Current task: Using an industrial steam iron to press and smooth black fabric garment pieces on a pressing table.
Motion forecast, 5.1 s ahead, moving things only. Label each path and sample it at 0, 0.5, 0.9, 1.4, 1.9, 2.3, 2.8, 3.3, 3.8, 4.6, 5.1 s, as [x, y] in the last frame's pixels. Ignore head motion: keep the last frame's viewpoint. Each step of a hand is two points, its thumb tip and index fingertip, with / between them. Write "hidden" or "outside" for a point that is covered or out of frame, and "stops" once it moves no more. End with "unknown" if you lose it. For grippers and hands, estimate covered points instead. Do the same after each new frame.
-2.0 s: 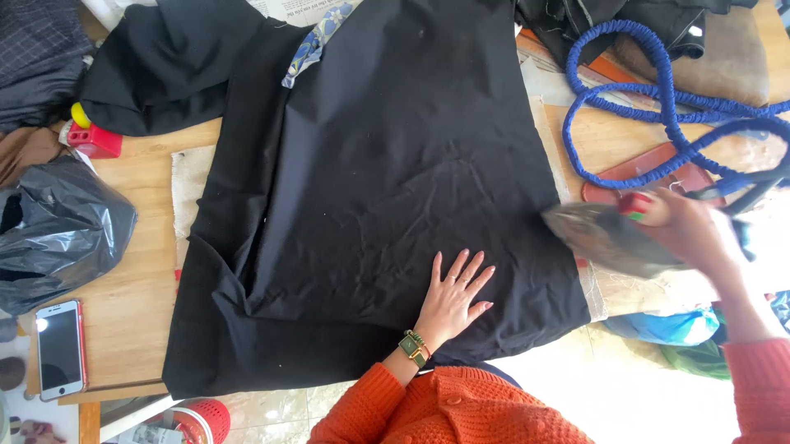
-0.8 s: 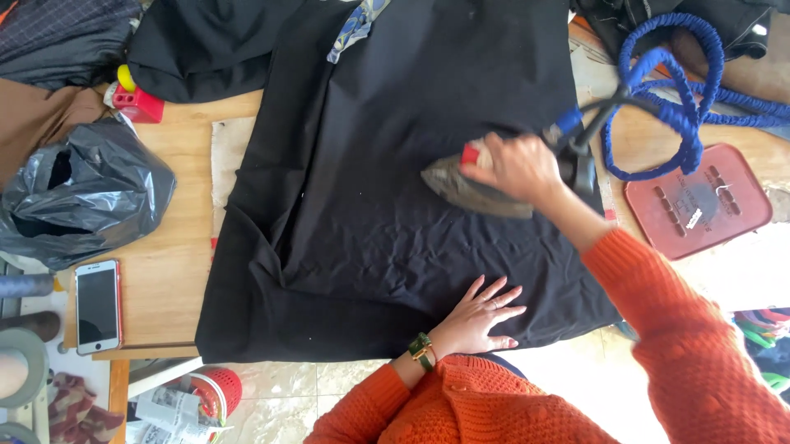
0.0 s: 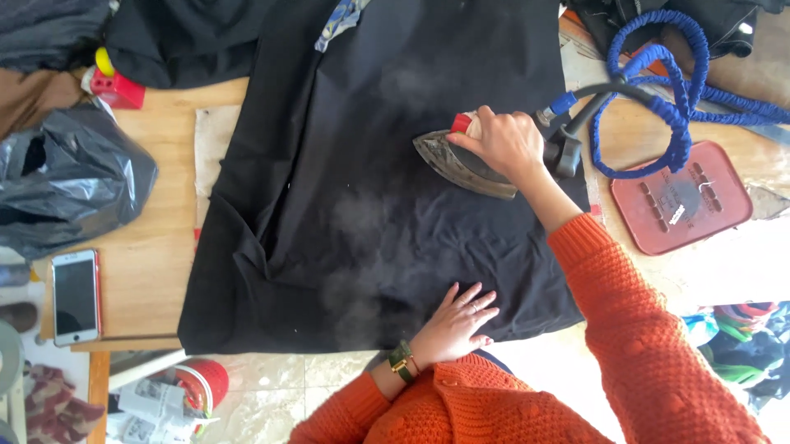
steam iron with red handle and blue hose: [488, 154] [499, 236] [478, 148] [499, 239] [515, 178] [512, 185] [519, 231] [504, 163] [506, 258] [484, 195] [501, 257]
left hand: [491, 340]/[498, 310] [475, 338]/[483, 308] [458, 329]/[462, 301] [459, 332]/[464, 306] [463, 330]/[469, 304] [463, 328]/[469, 302] [462, 320]/[465, 294] [451, 328]/[452, 301] [383, 222]/[367, 195] [367, 229]/[342, 205] [366, 228]/[343, 204]
right hand: [450, 137]/[490, 126] [459, 235]/[501, 223] [440, 134]/[481, 115] [460, 241]/[494, 223] [479, 176]/[520, 155] [474, 178]/[513, 160] [480, 233]/[514, 212] [467, 149]/[506, 138] [469, 260]/[504, 244] [447, 191]/[484, 170] [462, 266]/[496, 242]

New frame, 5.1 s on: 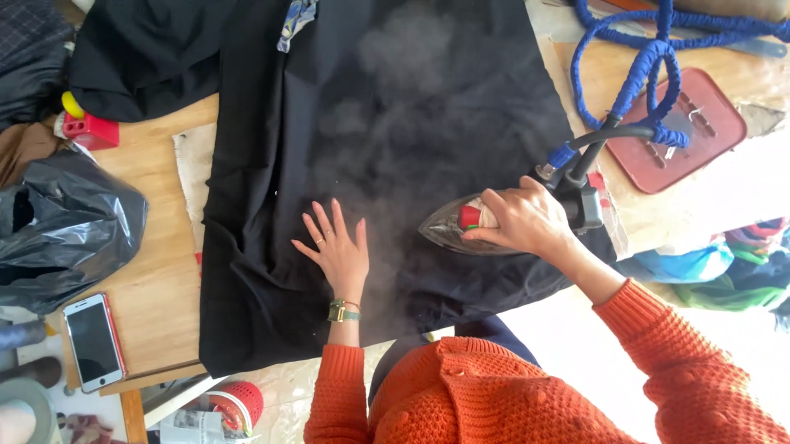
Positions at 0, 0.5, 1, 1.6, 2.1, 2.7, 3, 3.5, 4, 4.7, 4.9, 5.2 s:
steam iron with red handle and blue hose: [500, 222] [581, 218] [575, 143] [500, 89] [534, 144] [508, 90] [532, 157] [449, 127] [432, 160] [407, 130] [405, 131] [423, 206]
left hand: [363, 221]/[335, 202] [458, 221]/[429, 198] [563, 265]/[546, 224] [556, 274]/[552, 247] [527, 256]/[520, 225] [532, 272]/[526, 243] [525, 256]/[517, 237] [424, 255]/[389, 239] [397, 271]/[354, 264] [374, 287]/[332, 277] [364, 292]/[330, 281] [363, 275]/[329, 265]
right hand: [463, 239]/[492, 209] [559, 215]/[568, 183] [549, 140]/[567, 106] [462, 77]/[492, 55] [505, 151]/[530, 122] [474, 82]/[505, 59] [504, 166]/[529, 138] [406, 130]/[433, 98] [388, 169]/[411, 137] [360, 123]/[394, 93] [358, 125]/[392, 98] [382, 218]/[408, 185]

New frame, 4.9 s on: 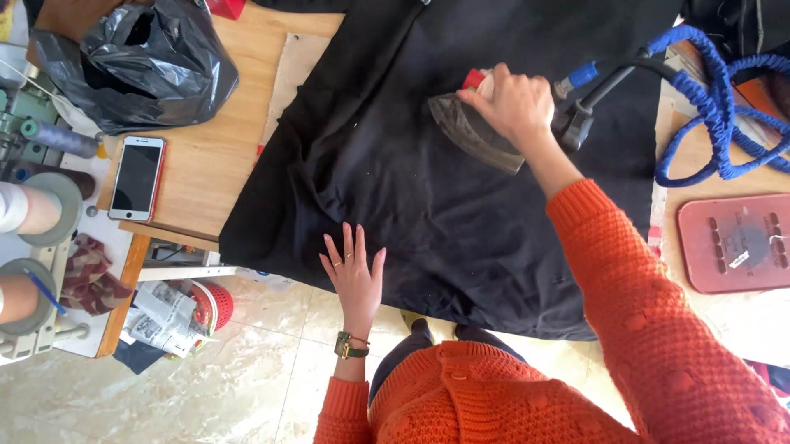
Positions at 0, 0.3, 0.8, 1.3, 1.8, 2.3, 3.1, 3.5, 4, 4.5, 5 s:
steam iron with red handle and blue hose: [496, 123] [482, 197] [493, 123] [483, 193] [494, 117] [542, 217] [593, 135] [621, 207] [579, 150] [513, 122] [514, 170]
left hand: [385, 251]/[360, 227] [393, 235]/[367, 211] [391, 222]/[375, 199] [373, 230]/[368, 205] [371, 229]/[368, 206] [410, 220]/[389, 199] [498, 256]/[494, 219] [517, 256]/[508, 217] [507, 269]/[494, 224] [489, 290]/[481, 251] [478, 313]/[483, 285]
right hand: [458, 97]/[500, 87] [440, 190]/[477, 172] [456, 92]/[499, 83] [443, 184]/[479, 168] [453, 88]/[493, 83] [505, 205]/[544, 195] [560, 112]/[601, 103] [581, 201]/[626, 188] [544, 134]/[582, 121] [471, 98]/[510, 82] [475, 161]/[515, 140]

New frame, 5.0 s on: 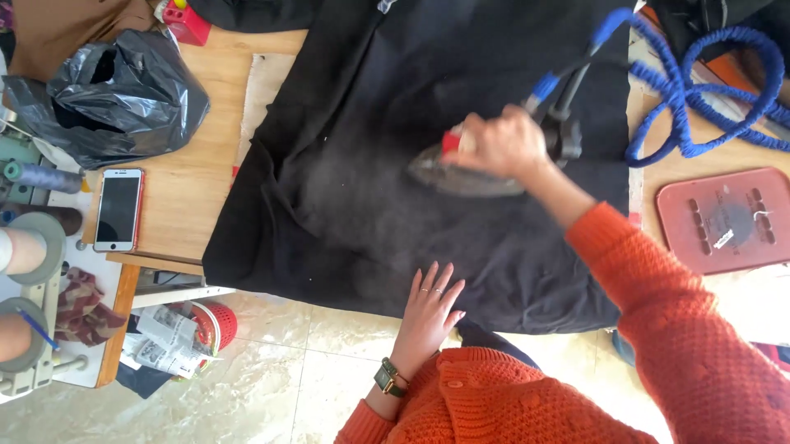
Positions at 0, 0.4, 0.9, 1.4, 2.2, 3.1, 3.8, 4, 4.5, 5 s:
steam iron with red handle and blue hose: [484, 165] [533, 153] [575, 166] [580, 123] [585, 212] [578, 139] [571, 218] [607, 245] [733, 236] [718, 236]
large black fabric piece: [432, 136] [432, 136] [432, 136] [432, 136] [432, 136] [432, 136] [432, 136] [432, 136] [432, 136] [448, 177]
left hand: [462, 311]/[464, 282] [458, 306]/[461, 283] [495, 293]/[500, 262] [494, 296]/[496, 266] [489, 304]/[494, 277] [494, 313]/[499, 288] [445, 298]/[449, 283] [385, 281]/[379, 264] [289, 259]/[258, 248] [234, 241]/[210, 238]
right hand: [444, 160]/[482, 135] [503, 134]/[544, 115] [541, 163]/[585, 145] [550, 94]/[594, 85] [553, 213]/[591, 190] [546, 104]/[593, 97] [542, 211]/[572, 190] [586, 223]/[602, 210] [760, 195]/[743, 199] [764, 207]/[734, 213]

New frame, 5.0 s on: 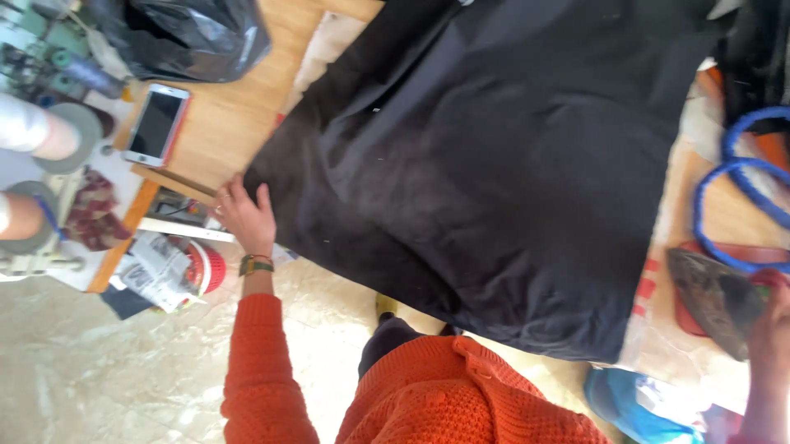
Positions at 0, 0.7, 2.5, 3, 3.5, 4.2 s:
steam iron with red handle and blue hose: [728, 302] [748, 314] stops
large black fabric piece: [481, 179] [480, 168] outside [468, 65] [479, 97] [458, 106]
left hand: [262, 184]/[239, 175] [222, 215]/[221, 216] unknown
right hand: [783, 284]/[751, 284] [610, 363]/[620, 370] outside [653, 228]/[652, 215] [655, 251]/[654, 241] [583, 192]/[604, 168]

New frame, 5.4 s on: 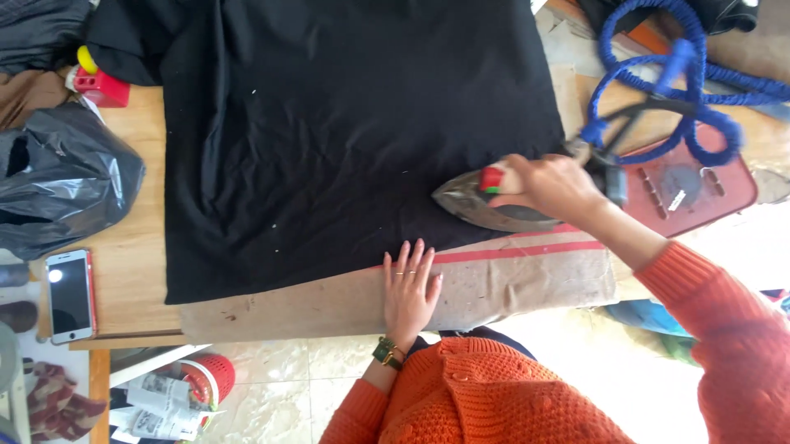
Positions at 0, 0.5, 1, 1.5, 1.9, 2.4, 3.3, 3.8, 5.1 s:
steam iron with red handle and blue hose: [518, 197] [442, 138] [430, 198] [430, 152] [435, 154] [477, 187] [536, 171] [525, 110] [366, 202]
left hand: [441, 275]/[434, 250] [441, 277]/[439, 257] [450, 292]/[449, 284] [445, 293]/[443, 285] [444, 293]/[444, 283] [441, 289]/[445, 280] [452, 276]/[443, 250] [449, 276]/[446, 257] [299, 222]/[274, 199]
right hand: [496, 207]/[507, 164] [407, 127]/[442, 105] [409, 198]/[441, 174] [395, 141]/[435, 118] [405, 152]/[439, 127] [448, 195]/[480, 172] [508, 189]/[535, 157] [491, 103]/[533, 86] [349, 204]/[383, 176]

